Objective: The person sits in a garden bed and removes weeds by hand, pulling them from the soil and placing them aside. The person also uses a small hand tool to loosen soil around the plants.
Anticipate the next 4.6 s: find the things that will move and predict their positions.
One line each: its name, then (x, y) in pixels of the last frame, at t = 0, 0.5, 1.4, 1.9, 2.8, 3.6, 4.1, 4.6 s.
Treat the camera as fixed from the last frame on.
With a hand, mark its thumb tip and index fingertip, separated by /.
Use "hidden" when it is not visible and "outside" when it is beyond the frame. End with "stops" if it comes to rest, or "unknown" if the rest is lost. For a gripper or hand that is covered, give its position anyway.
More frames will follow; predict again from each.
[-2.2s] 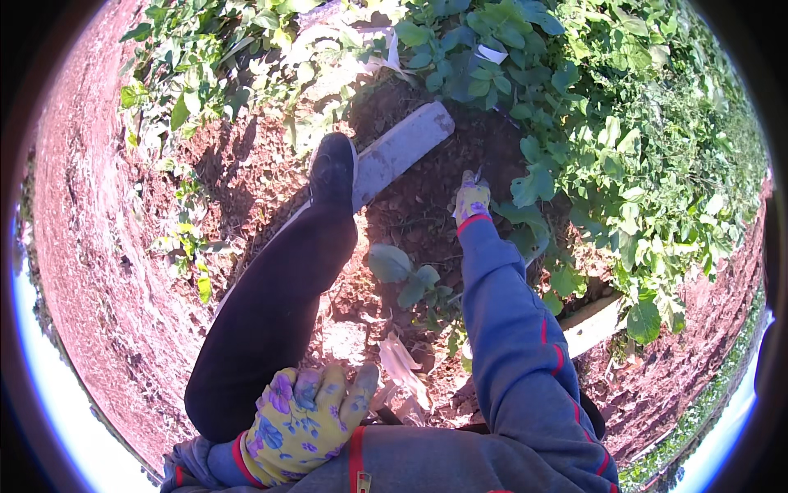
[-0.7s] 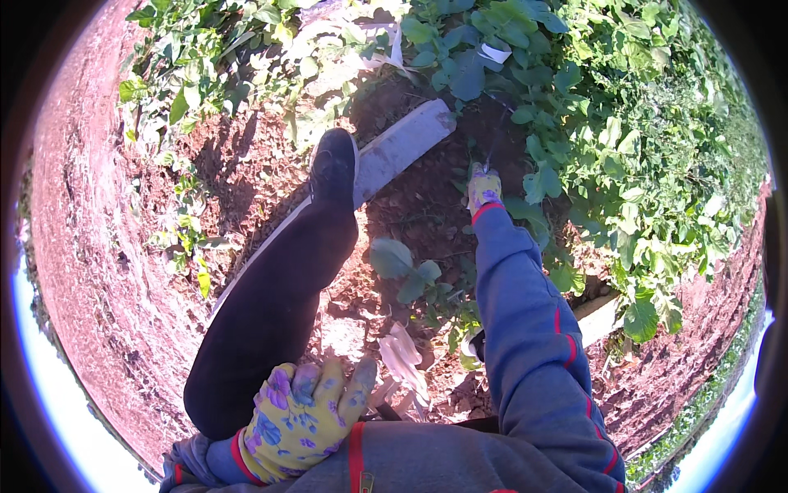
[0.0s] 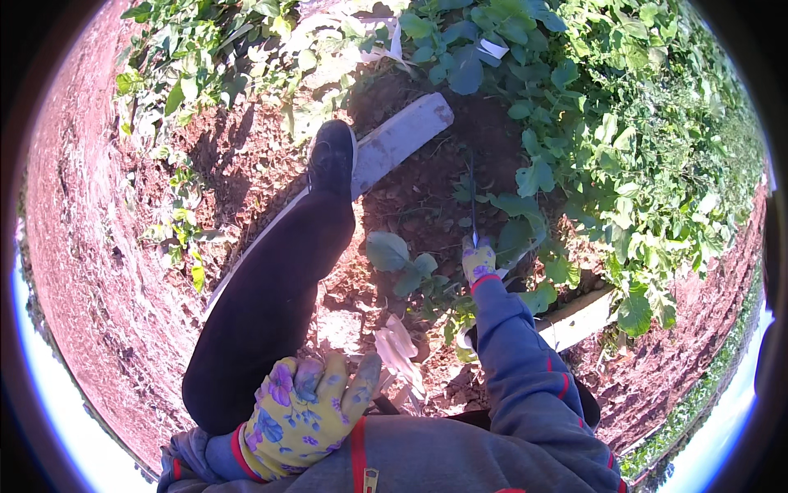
small metal hand hoe: (474, 207) (474, 124) (472, 116) (484, 163) (471, 140) (497, 210) (510, 252) (518, 235)
left hand: (349, 394)/(366, 359) (351, 393)/(367, 357) (349, 392)/(361, 359) (349, 390)/(361, 356) (346, 395)/(365, 362) (345, 396)/(366, 362) (350, 403)/(374, 371) (371, 411)/(400, 379)
right hand: (465, 237)/(480, 232) (464, 148)/(478, 151) (461, 141)/(476, 142) (481, 198)/(496, 195) (473, 166)/(479, 173) (489, 235)/(497, 241) (495, 281)/(505, 281) (505, 236)/(511, 236)

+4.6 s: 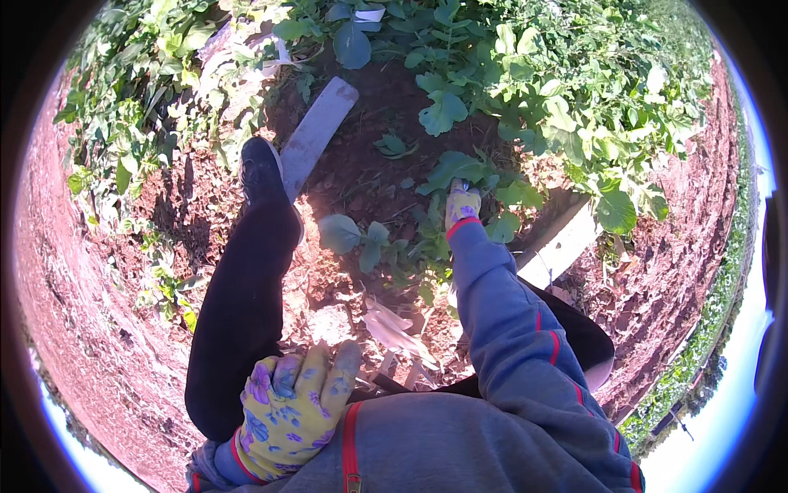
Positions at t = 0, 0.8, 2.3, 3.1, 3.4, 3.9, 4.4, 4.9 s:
small metal hand hoe: (465, 180) (438, 183) (407, 144) (409, 126) (385, 182) (383, 244) (395, 178) (390, 154)
left hand: (335, 385)/(347, 346) (330, 382)/(340, 343) (349, 382)/(345, 355) (344, 387)/(353, 352) stops
right hand: (452, 185)/(459, 183) (424, 203)/(429, 194) (398, 186)/(409, 187) (410, 149)/(415, 158) (387, 220)/(403, 213) (396, 271)/(411, 259) (400, 232)/(409, 235) (385, 192)/(394, 194)

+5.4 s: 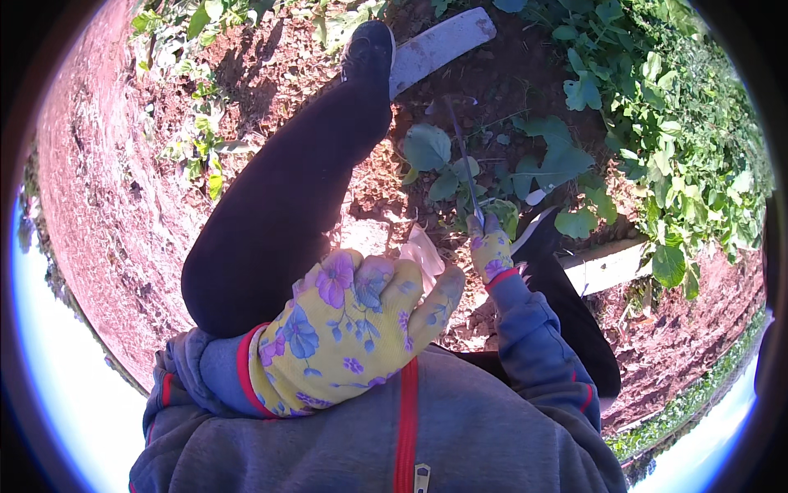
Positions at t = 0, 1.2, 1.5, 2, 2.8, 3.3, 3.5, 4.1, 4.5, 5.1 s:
small metal hand hoe: (465, 166) (441, 167) (441, 159) (517, 208) (521, 205) (572, 305) (655, 382) (564, 338) (603, 326) (584, 273)
right hand: (468, 219)/(481, 218) (443, 213)/(460, 209) (450, 192)/(465, 192) (510, 246)/(502, 256) (513, 234)/(500, 248) (556, 365)/(531, 357) (607, 412)/(595, 391) (538, 340)/(529, 339) (585, 335)/(573, 335) (553, 300)/(546, 303)

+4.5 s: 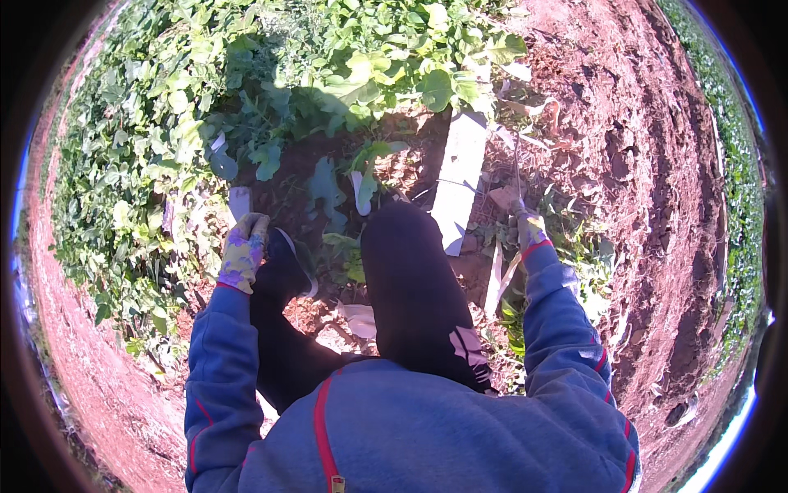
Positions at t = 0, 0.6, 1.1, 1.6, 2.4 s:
small metal hand hoe: (517, 175) (460, 182) (436, 144) (429, 157) (416, 147)
left hand: (269, 219)/(271, 221) (327, 207)/(326, 195) (343, 235)/(342, 218) stops
right hand: (519, 200)/(515, 214) (467, 225)/(475, 233) (425, 175)/(435, 180) (423, 186)/(437, 190) (414, 178)/(425, 180)

